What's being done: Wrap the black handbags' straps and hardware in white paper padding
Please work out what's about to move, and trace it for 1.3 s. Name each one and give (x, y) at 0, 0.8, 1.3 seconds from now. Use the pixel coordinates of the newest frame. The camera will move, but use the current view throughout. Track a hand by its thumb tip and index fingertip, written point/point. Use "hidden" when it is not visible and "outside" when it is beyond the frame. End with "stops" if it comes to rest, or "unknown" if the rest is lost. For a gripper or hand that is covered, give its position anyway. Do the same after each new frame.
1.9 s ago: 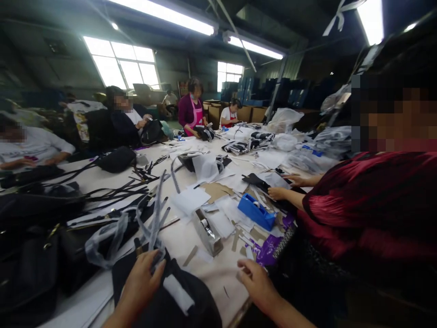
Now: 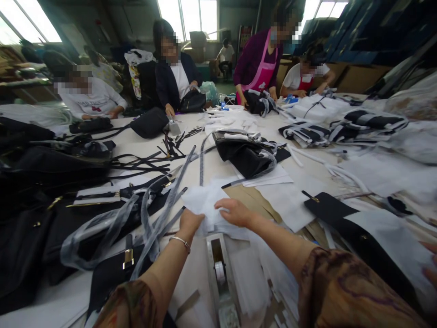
left hand: (203, 215)/(196, 208) (203, 213)/(193, 207) (213, 211)/(201, 208)
right hand: (224, 214)/(216, 209) (253, 206)/(253, 201) (248, 218)/(249, 212)

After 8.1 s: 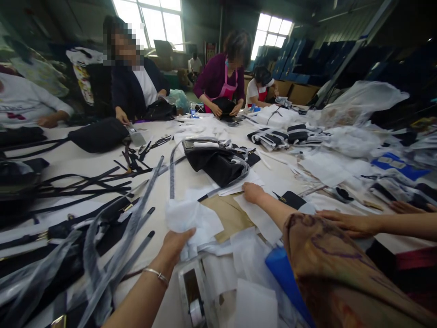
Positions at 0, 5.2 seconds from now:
small white padding sheet: (193, 220) (174, 243)

